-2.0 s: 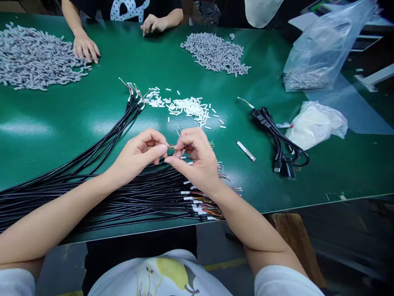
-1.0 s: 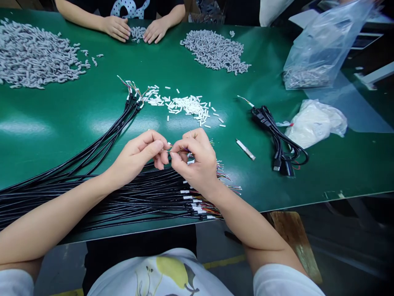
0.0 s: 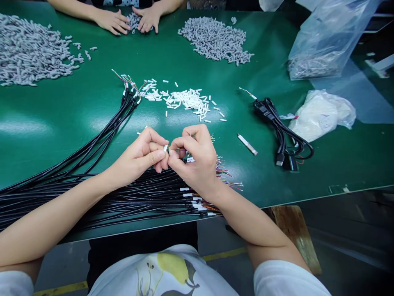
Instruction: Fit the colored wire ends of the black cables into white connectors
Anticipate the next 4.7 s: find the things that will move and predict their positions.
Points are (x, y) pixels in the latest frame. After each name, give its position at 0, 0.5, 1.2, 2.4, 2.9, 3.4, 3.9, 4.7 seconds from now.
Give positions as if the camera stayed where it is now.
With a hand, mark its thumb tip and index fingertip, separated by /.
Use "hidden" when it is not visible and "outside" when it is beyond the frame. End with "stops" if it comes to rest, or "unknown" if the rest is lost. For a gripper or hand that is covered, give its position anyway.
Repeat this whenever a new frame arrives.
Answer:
white connector housing: (166, 148) (156, 135) (154, 133) hidden (164, 146) (164, 147) (163, 152) (156, 137)
black cable with colored wire ends: (177, 152) (177, 139) (176, 135) (175, 151) (176, 151) (176, 152) (175, 154) (176, 137)
left hand: (170, 153)/(165, 147) (160, 136)/(156, 131) (158, 133)/(157, 130) (167, 146)/(164, 148) (169, 148)/(165, 144) (168, 150)/(164, 144) (170, 155)/(161, 149) (163, 140)/(161, 135)
right hand: (171, 148)/(171, 155) (184, 134)/(186, 130) (186, 130)/(183, 130) (170, 149)/(170, 154) (173, 149)/(172, 154) (172, 149)/(172, 155) (169, 151)/(169, 158) (188, 128)/(188, 130)

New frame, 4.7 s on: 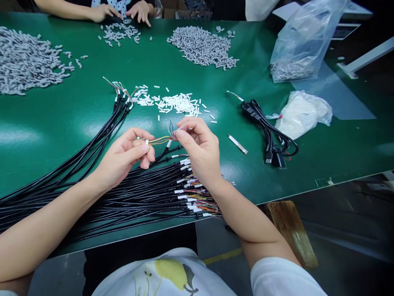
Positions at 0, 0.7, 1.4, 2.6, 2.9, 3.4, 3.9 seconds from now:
white connector housing: (147, 142) (148, 144) hidden (155, 155) (151, 145) (150, 147) hidden
black cable with colored wire ends: (167, 141) (162, 145) (167, 154) (168, 157) (165, 145) (161, 148) (168, 154)
left hand: (154, 145)/(152, 140) (152, 145)/(151, 141) (153, 152)/(153, 154) (163, 160)/(151, 155) (155, 149)/(152, 142) (157, 153)/(156, 145) (158, 155)/(155, 154)
right hand: (177, 132)/(178, 134) (159, 150)/(161, 153) (159, 155)/(159, 156) (161, 155)/(160, 162) (165, 149)/(163, 147) (166, 153)/(165, 158) (162, 153)/(161, 155)

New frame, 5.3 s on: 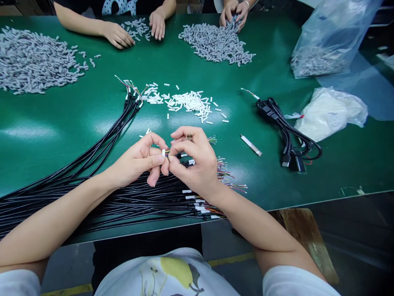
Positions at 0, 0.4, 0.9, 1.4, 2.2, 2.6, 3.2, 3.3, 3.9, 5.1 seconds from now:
white connector housing: (163, 152) (164, 152) (156, 144) (154, 141) (161, 145) (164, 148) (166, 149) (166, 147) hidden (165, 152)
black cable with colored wire ends: (177, 155) (177, 154) (177, 142) (175, 143) (176, 153) (176, 153) (179, 154) (180, 153) (177, 155) (175, 155)
left hand: (169, 156)/(165, 150) (169, 156)/(164, 151) (163, 144)/(159, 141) (159, 142)/(155, 139) (169, 149)/(163, 151) (168, 149)/(166, 144) (170, 152)/(169, 146) (168, 151)/(170, 145) (169, 150)/(165, 156) (172, 154)/(165, 152)
right hand: (171, 155)/(171, 160) (170, 154)/(169, 159) (190, 132)/(190, 125) (183, 133)/(179, 139) (165, 154)/(170, 156) (174, 154)/(173, 161) (172, 152)/(172, 159) (173, 150)/(172, 158) (172, 152)/(170, 158) (175, 153)/(173, 159)

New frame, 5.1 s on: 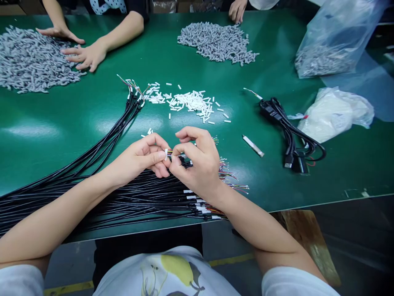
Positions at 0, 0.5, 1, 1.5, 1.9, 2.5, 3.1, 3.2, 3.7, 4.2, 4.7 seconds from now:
white connector housing: (166, 152) (167, 153) (167, 155) (161, 143) (166, 147) (166, 151) (167, 150) (167, 150) (166, 153) (154, 137) (164, 140)
black cable with colored wire ends: (177, 155) (177, 155) (179, 158) (174, 143) (179, 152) (179, 154) (179, 153) (179, 153) (178, 157) (169, 147) (171, 150)
left hand: (173, 154)/(166, 151) (174, 154)/(167, 152) (175, 159)/(167, 154) (165, 147)/(161, 142) (168, 152)/(168, 142) (172, 153)/(168, 147) (172, 154)/(171, 146) (171, 154)/(170, 146) (172, 159)/(169, 150) (158, 139)/(162, 133) (162, 142)/(167, 135)
right hand: (177, 153)/(174, 159) (178, 153)/(174, 159) (175, 154)/(173, 160) (179, 144)/(178, 139) (175, 152)/(175, 157) (176, 154)/(176, 160) (176, 154)/(177, 162) (176, 153)/(176, 161) (172, 156)/(172, 163) (169, 152)/(169, 146) (162, 157)/(171, 157)

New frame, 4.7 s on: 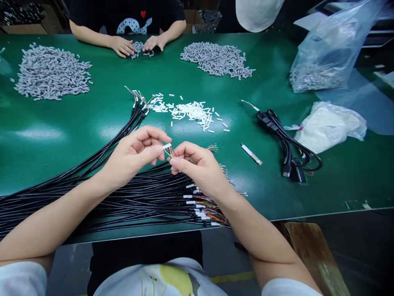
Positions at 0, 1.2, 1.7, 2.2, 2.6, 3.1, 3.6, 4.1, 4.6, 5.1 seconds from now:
white connector housing: (167, 146) (163, 142) (171, 149) (171, 149) (168, 148) (167, 147) (169, 147) (168, 153) (182, 169) (183, 170)
black cable with colored wire ends: (173, 155) (177, 155) (182, 157) (183, 157) (181, 155) (180, 154) (181, 155) (185, 157) (193, 167) (192, 169)
small flat white blade tool: (251, 155) (251, 155) (251, 155) (251, 155) (251, 155) (251, 155) (251, 155) (251, 155) (255, 155) (193, 184)
left hand: (165, 147)/(169, 141) (162, 141)/(172, 141) (172, 151)/(179, 147) (172, 152)/(178, 146) (168, 150)/(176, 142) (168, 149)/(176, 142) (169, 149)/(177, 142) (172, 156)/(175, 149) (186, 172)/(186, 163) (188, 176)/(187, 165)
right hand: (165, 161)/(172, 162) (170, 167)/(177, 152) (178, 157)/(178, 160) (180, 155)/(178, 160) (179, 156)/(181, 157) (178, 157)/(180, 158) (179, 155)/(180, 159) (209, 146)/(209, 149) (256, 163)/(248, 156) (203, 190)/(191, 174)

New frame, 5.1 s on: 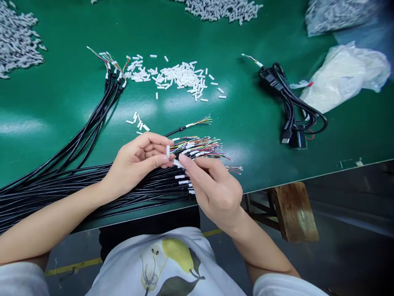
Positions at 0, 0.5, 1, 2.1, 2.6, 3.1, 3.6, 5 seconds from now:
white connector housing: (168, 151) (168, 153) (165, 152) (163, 152) (162, 150) (162, 150) (164, 148) (160, 142)
black cable with colored wire ends: (179, 148) (180, 146) (176, 142) (173, 139) (173, 140) (173, 138) (176, 139) (174, 136)
left hand: (174, 157)/(172, 145) (178, 159)/(170, 147) (170, 157)/(165, 146) (165, 155)/(163, 145) (170, 156)/(161, 145) (172, 157)/(159, 145) (172, 159)/(164, 142) (165, 154)/(165, 137)
right hand: (194, 170)/(178, 154) (192, 169)/(179, 150) (188, 171)/(177, 150) (189, 169)/(176, 154) (185, 168)/(173, 151) (184, 168)/(172, 152) (182, 175)/(178, 157) (173, 170)/(172, 157)

